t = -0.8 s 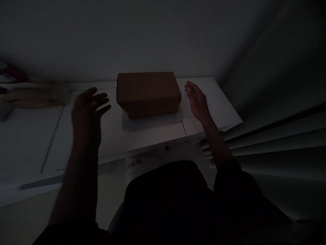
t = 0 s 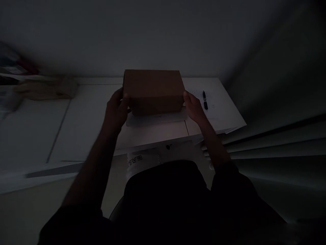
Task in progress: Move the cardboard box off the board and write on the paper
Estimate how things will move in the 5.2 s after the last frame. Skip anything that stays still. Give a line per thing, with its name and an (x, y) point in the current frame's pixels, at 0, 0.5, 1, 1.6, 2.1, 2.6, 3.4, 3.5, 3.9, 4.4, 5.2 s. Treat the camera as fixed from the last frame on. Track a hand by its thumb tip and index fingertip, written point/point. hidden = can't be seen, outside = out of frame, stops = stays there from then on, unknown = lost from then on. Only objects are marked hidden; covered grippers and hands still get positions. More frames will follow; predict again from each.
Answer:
brown cardboard box: (154, 91) (150, 91) (107, 92) (51, 117) (44, 125) (43, 123) (130, 99) stops
black pen: (205, 100) (205, 100) (205, 100) (205, 100) (205, 100) (205, 100) (205, 100) (205, 100) (204, 101) (221, 89) (219, 95)
left hand: (131, 92)/(126, 87) (123, 94)/(121, 85) (69, 102)/(64, 93) (5, 140)/outside (6, 147)/outside (9, 151)/outside (186, 127)/(186, 127) (194, 128)/(193, 128) (203, 126)/(206, 120) stops
right hand: (184, 92)/(178, 97) (181, 89)/(180, 101) (145, 84)/(151, 98) (99, 99)/(109, 110) (96, 105)/(108, 116) (99, 111)/(100, 105) (177, 109)/(182, 115) (186, 104)/(191, 109) (202, 98)/(205, 95) (219, 86)/(217, 83) (209, 91)/(209, 96)

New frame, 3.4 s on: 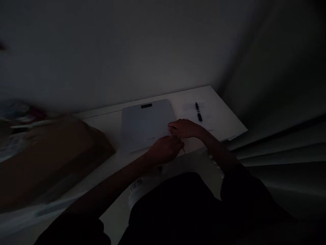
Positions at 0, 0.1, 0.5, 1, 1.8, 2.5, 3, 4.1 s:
black pen: (198, 112) (198, 112) (198, 112) (213, 99) (212, 104) (212, 104) (212, 104) (209, 107)
left hand: (179, 147)/(181, 146) (188, 146)/(189, 145) (200, 141)/(203, 133) stops
right hand: (169, 129)/(175, 134) (178, 122)/(183, 126) (195, 110)/(198, 107) (210, 96)/(208, 93) (201, 102)/(203, 107) (201, 102)/(203, 107) (202, 102)/(203, 107) (204, 101)/(203, 101)

